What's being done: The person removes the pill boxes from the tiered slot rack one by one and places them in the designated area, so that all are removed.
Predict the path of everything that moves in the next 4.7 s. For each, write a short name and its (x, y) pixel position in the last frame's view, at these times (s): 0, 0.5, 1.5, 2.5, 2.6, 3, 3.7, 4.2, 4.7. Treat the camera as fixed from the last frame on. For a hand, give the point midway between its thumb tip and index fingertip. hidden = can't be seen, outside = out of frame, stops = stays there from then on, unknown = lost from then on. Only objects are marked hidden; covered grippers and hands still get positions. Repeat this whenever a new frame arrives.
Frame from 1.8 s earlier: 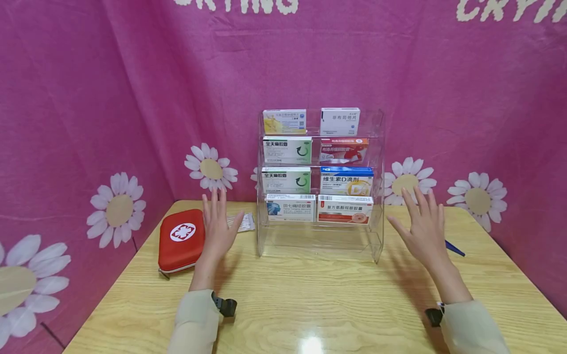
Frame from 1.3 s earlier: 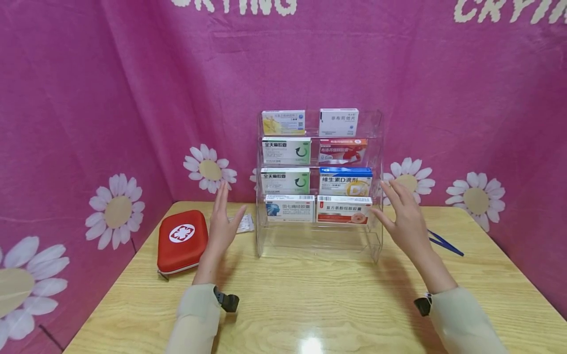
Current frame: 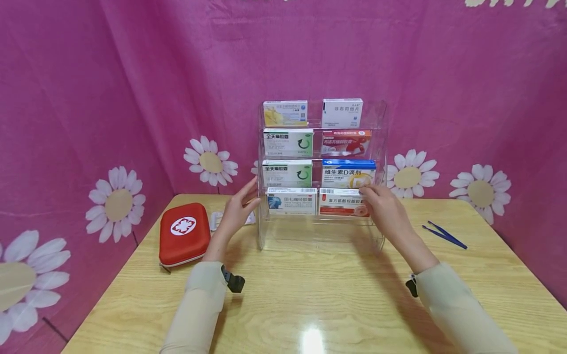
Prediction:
white pill box with red stripe: (344, 203) (345, 201) (340, 191) (279, 240) (276, 244) (263, 257) (260, 266) (257, 269) (257, 270)
right hand: (362, 194) (365, 193) (363, 191) (301, 233) (297, 237) (284, 246) (282, 251) (281, 256) (281, 257)

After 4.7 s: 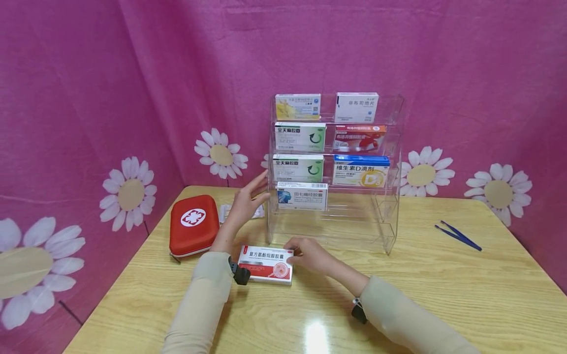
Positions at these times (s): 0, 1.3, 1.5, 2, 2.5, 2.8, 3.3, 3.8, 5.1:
white pill box with blue head picture: (302, 197) (302, 197) (302, 197) (302, 196) (301, 197) (298, 197) (304, 196) (310, 191) (325, 260)
right hand: (289, 253) (308, 212) (318, 199) (322, 192) (322, 191) (320, 192) (327, 190) (335, 187) (349, 245)

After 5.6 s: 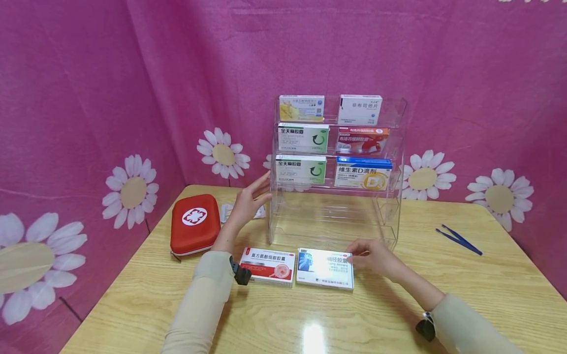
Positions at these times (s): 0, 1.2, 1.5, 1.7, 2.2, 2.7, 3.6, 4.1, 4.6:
blue and white vitamin D box: (363, 174) (363, 174) (363, 174) (364, 173) (362, 173) (360, 172) (345, 179) (301, 269) (279, 304)
right hand: (347, 254) (358, 222) (372, 186) (381, 171) (378, 168) (377, 167) (368, 183) (326, 257) (303, 287)

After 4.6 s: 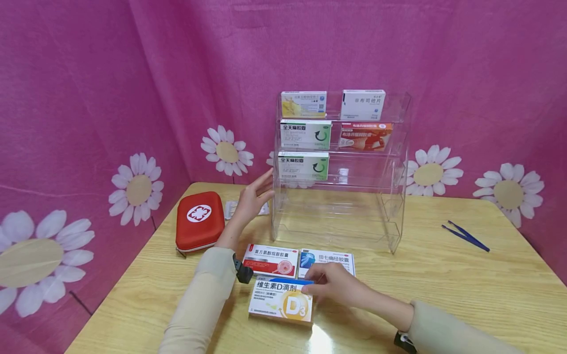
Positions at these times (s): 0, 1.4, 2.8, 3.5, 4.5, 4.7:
blue and white vitamin D box: (282, 300) (260, 305) stops
white and green pill box: (304, 166) (304, 166) (303, 167) (303, 166) (325, 164) (327, 180)
right hand: (306, 284) (284, 283) (324, 162) (323, 162) (350, 170) (353, 185)

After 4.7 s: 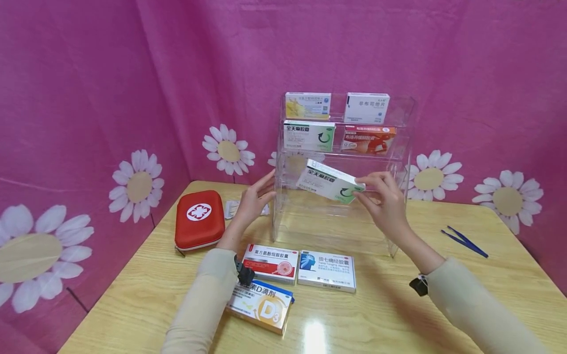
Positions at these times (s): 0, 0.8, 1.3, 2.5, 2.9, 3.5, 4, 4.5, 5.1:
white and green pill box: (330, 182) (327, 278) (329, 310) (328, 316) stops
right hand: (356, 188) (353, 272) (352, 295) (348, 299) (360, 261) (387, 167) (389, 139) (382, 138) (387, 135)

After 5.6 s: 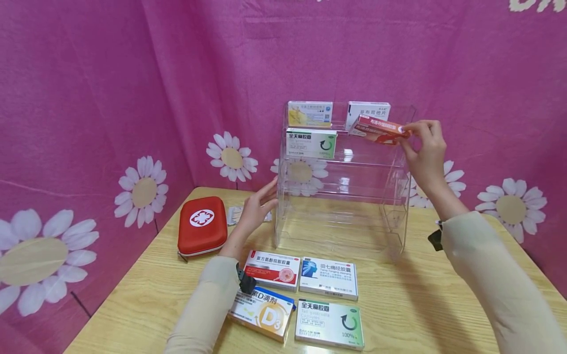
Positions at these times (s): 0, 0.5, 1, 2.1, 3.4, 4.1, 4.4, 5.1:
red ibuprofen pill box: (378, 131) (382, 149) (378, 209) (390, 275) (392, 286) stops
right hand: (399, 134) (407, 154) (401, 206) (406, 262) (402, 272) (394, 226) (374, 198) (342, 146)

